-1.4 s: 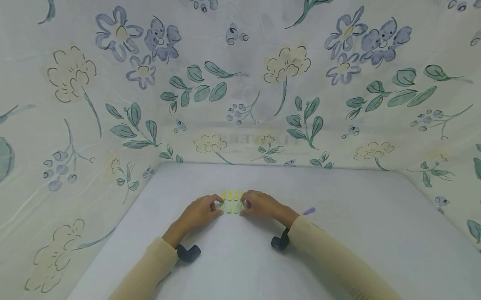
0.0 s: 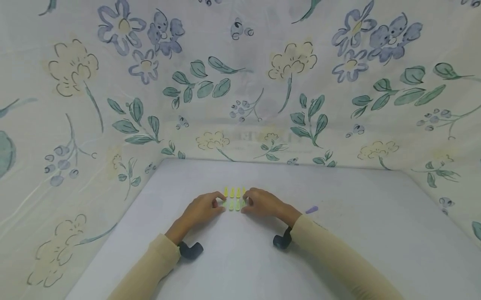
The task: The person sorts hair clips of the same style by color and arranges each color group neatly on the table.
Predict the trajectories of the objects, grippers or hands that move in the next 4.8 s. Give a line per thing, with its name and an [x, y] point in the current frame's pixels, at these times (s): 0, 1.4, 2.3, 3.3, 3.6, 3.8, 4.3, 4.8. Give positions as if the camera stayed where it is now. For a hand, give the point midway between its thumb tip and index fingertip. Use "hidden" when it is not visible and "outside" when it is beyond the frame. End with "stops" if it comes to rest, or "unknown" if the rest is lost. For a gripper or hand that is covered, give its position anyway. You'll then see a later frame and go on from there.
left hand: [220, 205] [232, 204] [293, 229] [287, 234] [294, 245] stops
right hand: [238, 205] [282, 208] [308, 240] [307, 234] stops

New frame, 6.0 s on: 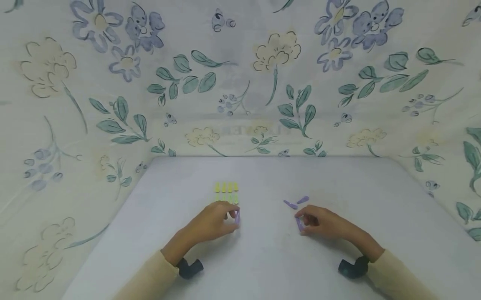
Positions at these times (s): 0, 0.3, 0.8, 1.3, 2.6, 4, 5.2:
purple hair clip: [238, 217] [219, 214] [214, 218] stops
purple hair clip: [300, 224] [301, 226] [299, 227] [299, 226] [297, 226] [257, 209] [227, 212]
left hand: [233, 218] [215, 215] [209, 219] stops
right hand: [295, 225] [295, 226] [294, 228] [293, 227] [293, 227] [250, 210] [220, 212]

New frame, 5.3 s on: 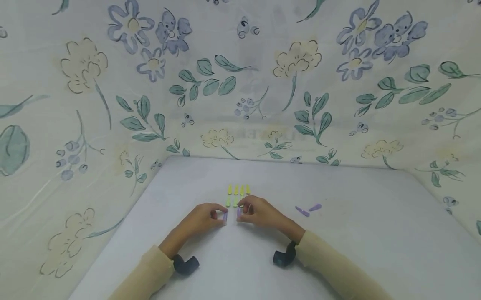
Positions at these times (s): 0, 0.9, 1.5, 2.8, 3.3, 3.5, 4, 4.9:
purple hair clip: [315, 208] [315, 208] [315, 208] [315, 208] [316, 207] [316, 207] [317, 206] [322, 217]
right hand: [233, 213] [230, 217] [229, 217] [238, 212] [273, 202] [289, 198] [310, 200] [314, 212]

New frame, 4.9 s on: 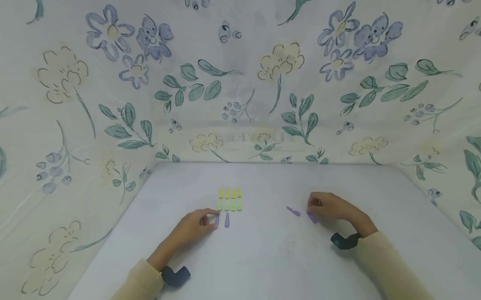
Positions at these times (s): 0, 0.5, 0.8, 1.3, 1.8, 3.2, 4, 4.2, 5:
purple hair clip: [312, 217] [310, 215] [311, 216] [310, 217] [312, 219] [295, 210] [271, 215] [264, 215] [242, 210]
right hand: [304, 211] [305, 218] [306, 219] [305, 219] [306, 221] [290, 212] [265, 218] [259, 218] [238, 212]

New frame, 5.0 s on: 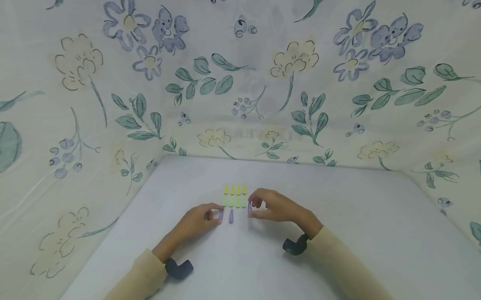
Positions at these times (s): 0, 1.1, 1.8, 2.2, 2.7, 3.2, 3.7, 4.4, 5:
purple hair clip: [250, 208] [238, 214] stops
right hand: [244, 210] [232, 215] [232, 219] [232, 219] [232, 218] [227, 218] [225, 217] [270, 200] [295, 210]

